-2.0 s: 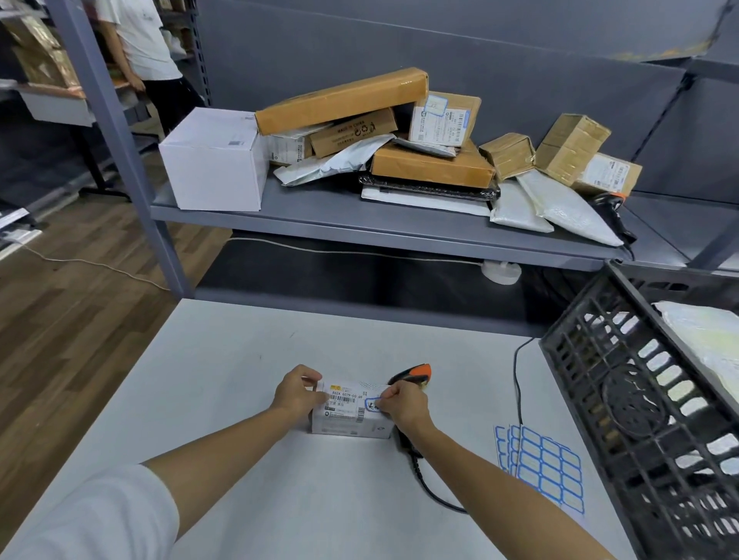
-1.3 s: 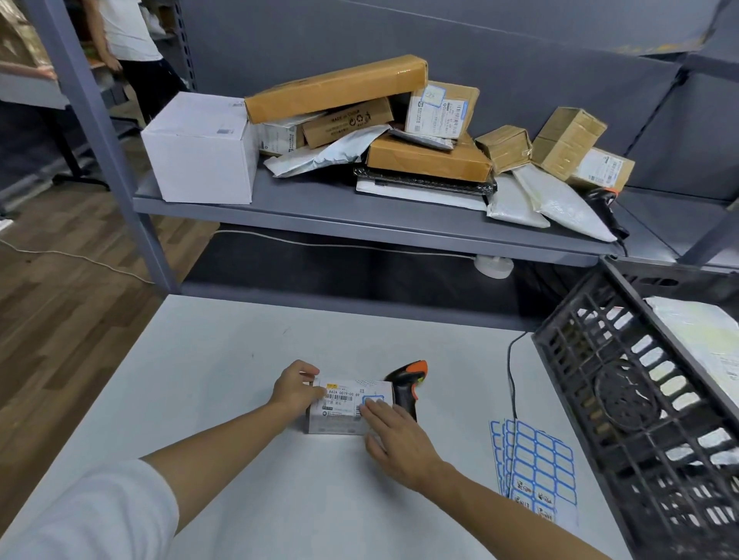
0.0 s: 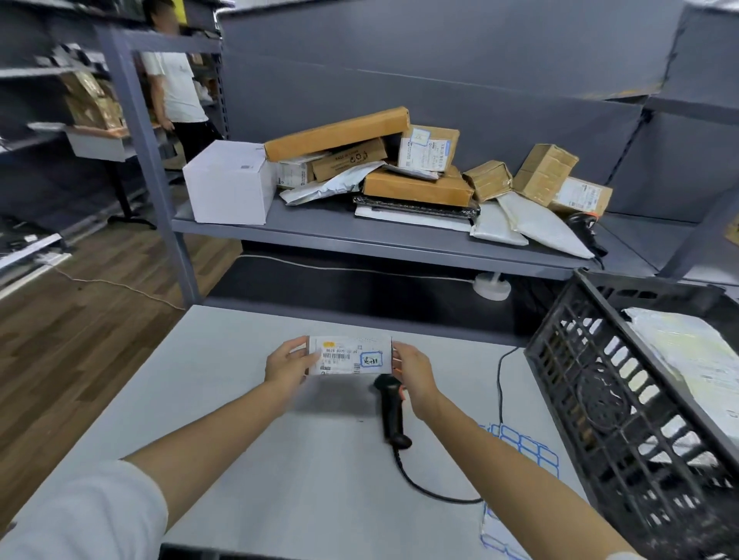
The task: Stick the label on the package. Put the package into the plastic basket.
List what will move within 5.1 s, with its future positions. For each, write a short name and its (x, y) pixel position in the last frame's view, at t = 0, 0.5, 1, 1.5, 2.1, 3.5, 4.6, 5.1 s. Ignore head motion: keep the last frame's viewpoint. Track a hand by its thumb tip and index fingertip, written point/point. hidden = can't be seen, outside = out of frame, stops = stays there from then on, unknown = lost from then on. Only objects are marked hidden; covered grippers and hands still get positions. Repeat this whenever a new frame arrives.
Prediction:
small white cardboard box: (350, 356) (341, 368) (392, 383) (589, 384) outside (723, 472) hidden hidden
blue-bordered label sticker: (371, 359) (366, 374) (421, 393) (628, 400) outside outside hidden hidden
left hand: (320, 352)/(312, 338) (302, 369)/(293, 351) (347, 379)/(336, 356) (543, 376)/(527, 350) (723, 366)/(711, 342) (603, 314)/(598, 314) (608, 358)/(584, 349) (600, 385)/(567, 367)
right hand: (393, 350)/(380, 354) (400, 360)/(388, 365) (502, 391)/(507, 369) outside outside outside/(738, 459) (715, 410)/(693, 414) (652, 334)/(621, 316)

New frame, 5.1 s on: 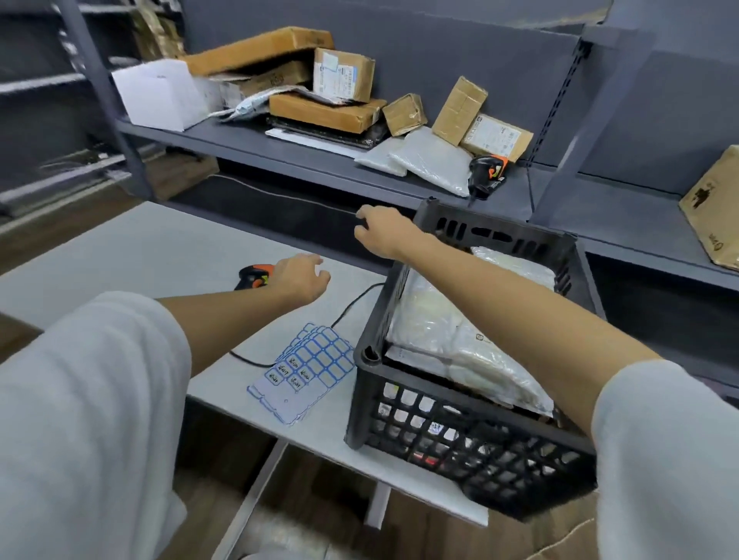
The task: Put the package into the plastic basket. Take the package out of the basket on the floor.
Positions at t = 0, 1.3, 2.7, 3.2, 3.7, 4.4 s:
white bubble mailer: hidden (45, 524) (45, 524) (45, 524) (37, 518) outside
left hand: (322, 268)/(318, 256) outside outside (10, 542)/outside (4, 528)/outside outside
right hand: (360, 225)/(361, 214) outside outside (48, 479)/(48, 470) (48, 462)/(50, 453) outside

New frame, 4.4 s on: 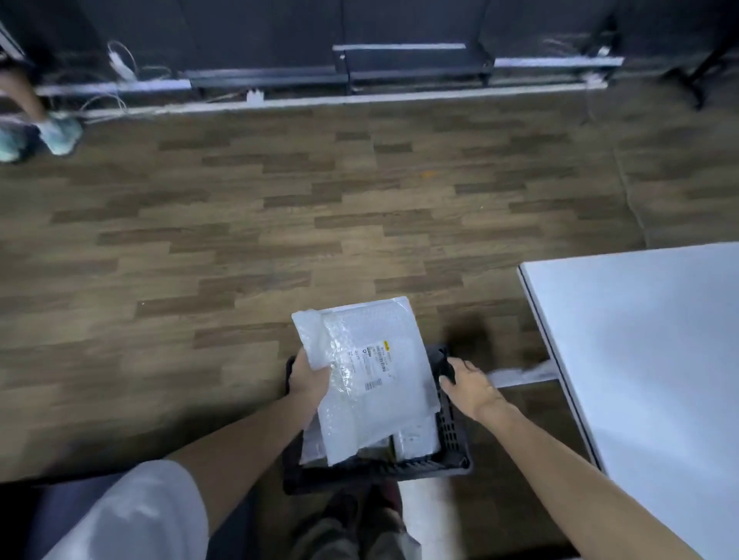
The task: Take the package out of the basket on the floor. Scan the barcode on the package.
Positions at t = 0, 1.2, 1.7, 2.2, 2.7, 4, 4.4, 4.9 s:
white bubble mailer: (367, 375) outside outside outside outside stops
left hand: (327, 364)/(325, 349) outside/(702, 364) outside outside outside outside outside outside
right hand: (442, 375)/(450, 355) outside outside outside outside outside outside outside

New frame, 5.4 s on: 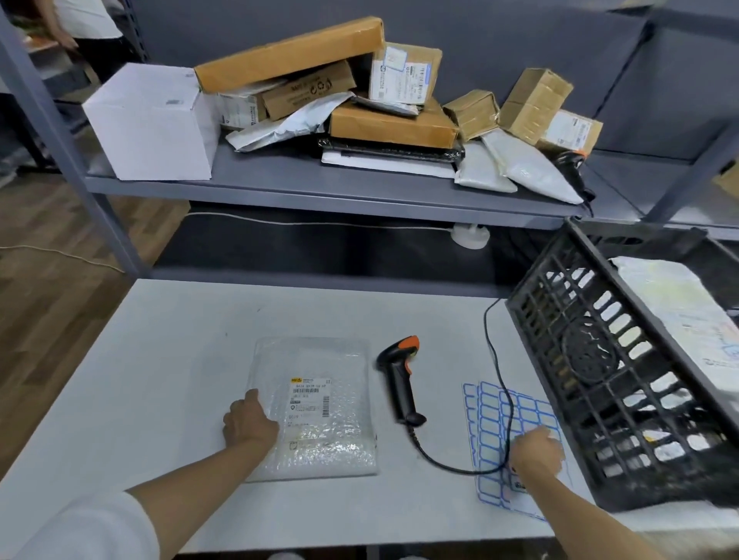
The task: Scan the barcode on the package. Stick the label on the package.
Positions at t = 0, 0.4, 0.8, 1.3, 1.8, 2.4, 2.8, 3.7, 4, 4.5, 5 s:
sheet of blue-bordered labels: (522, 445) (522, 445) (534, 456) (536, 400) (384, 356) (341, 382) (331, 374) (315, 376) (304, 373) (308, 375) (259, 380)
blue-bordered label sticker: hidden hidden hidden hidden (384, 359) (343, 358) (342, 358) (332, 363) (323, 361) (319, 364) (354, 369)
left hand: (274, 423)/(250, 391) (286, 433)/(260, 403) (294, 435)/(268, 405) (300, 418)/(276, 389) (334, 359)/(336, 369) (328, 369)/(334, 359) (332, 355)/(342, 353) (311, 357)/(314, 357) (323, 385)/(319, 361) (312, 390)/(313, 364) (263, 378)/(260, 365)
right hand: (525, 444)/(543, 441) (524, 464)/(570, 472) (523, 473)/(568, 483) (556, 386)/(553, 376) (407, 356)/(410, 347) (365, 353)/(368, 336) (350, 353)/(352, 342) (340, 355)/(345, 356) (331, 359)/(334, 358) (327, 358)/(330, 360) (357, 373)/(361, 370)

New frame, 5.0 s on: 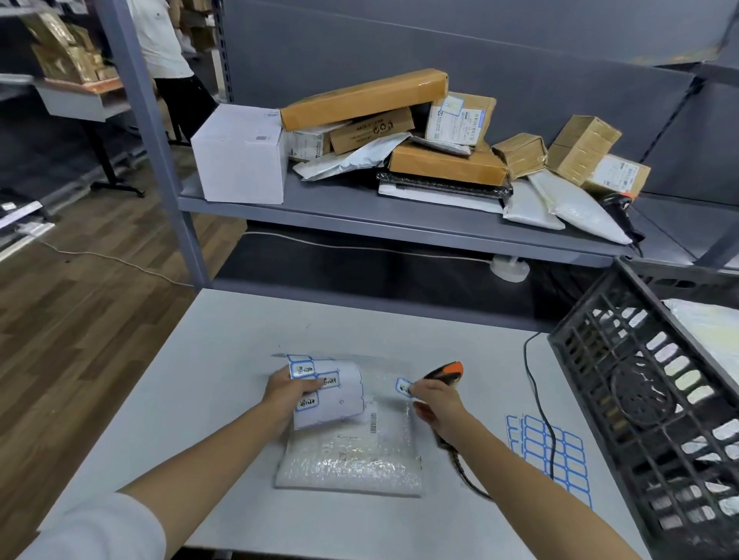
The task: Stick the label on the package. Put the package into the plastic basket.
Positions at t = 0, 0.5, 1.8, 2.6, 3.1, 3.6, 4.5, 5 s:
white bubble mailer: (350, 428) (350, 428) (350, 428) (350, 428) (350, 428) (357, 425) (350, 382) (451, 348)
sheet of blue-bordered labels: (323, 389) (301, 374) (329, 389) (541, 457) (544, 465) (549, 468) stops
blue-bordered label sticker: (405, 388) (370, 425) (381, 427) (381, 427) (381, 427) (380, 427) (376, 391) (485, 358)
left hand: (324, 388)/(319, 375) (295, 369)/(292, 360) (325, 388)/(321, 371) (350, 423)/(345, 404) (336, 426)/(321, 409) (335, 426)/(289, 418) (317, 390)/(312, 370) (416, 354)/(409, 334)
right hand: (408, 392)/(412, 390) (374, 423)/(383, 418) (399, 393)/(391, 400) (575, 466)/(579, 456) (562, 466)/(583, 458) (429, 390)/(425, 369) (440, 365)/(442, 334) (574, 340)/(576, 303)

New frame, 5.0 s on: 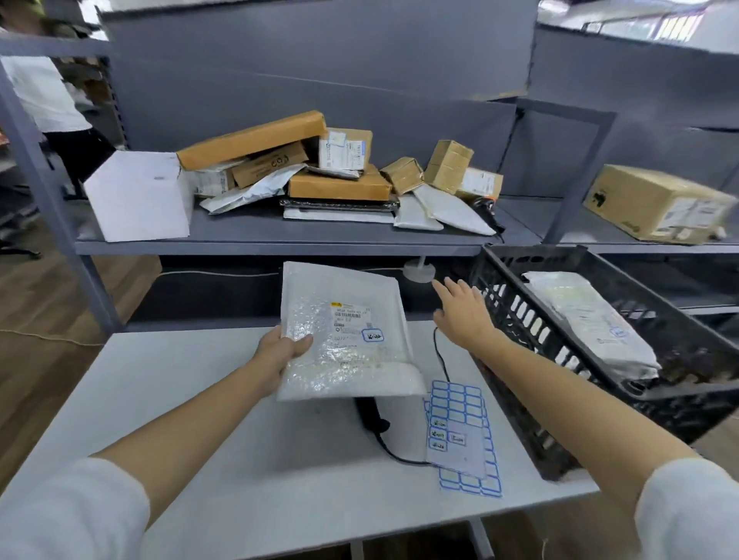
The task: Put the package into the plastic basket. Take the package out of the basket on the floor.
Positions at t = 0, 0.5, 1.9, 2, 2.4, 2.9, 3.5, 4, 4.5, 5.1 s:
white bubble mailer: (346, 333) (495, 307) (586, 285) (583, 295) (562, 312) (557, 310) (557, 310) (557, 310) hidden hidden
blue-bordered label sticker: (373, 335) (539, 308) (615, 281) (610, 292) (584, 310) (596, 311) (596, 311) hidden hidden hidden
left hand: (313, 342)/(308, 328) (475, 320)/(462, 306) (533, 257)/(513, 251) (516, 262)/(499, 257) (492, 291)/(475, 283) (494, 330)/(474, 309) (457, 421)/(423, 405) outside outside outside
right hand: (439, 308)/(438, 279) (619, 324)/(612, 292) (637, 281)/(629, 288) (630, 291)/(624, 301) (600, 307)/(604, 311) (608, 299)/(598, 294) (499, 342)/(473, 323) (413, 501)/(380, 477) outside outside

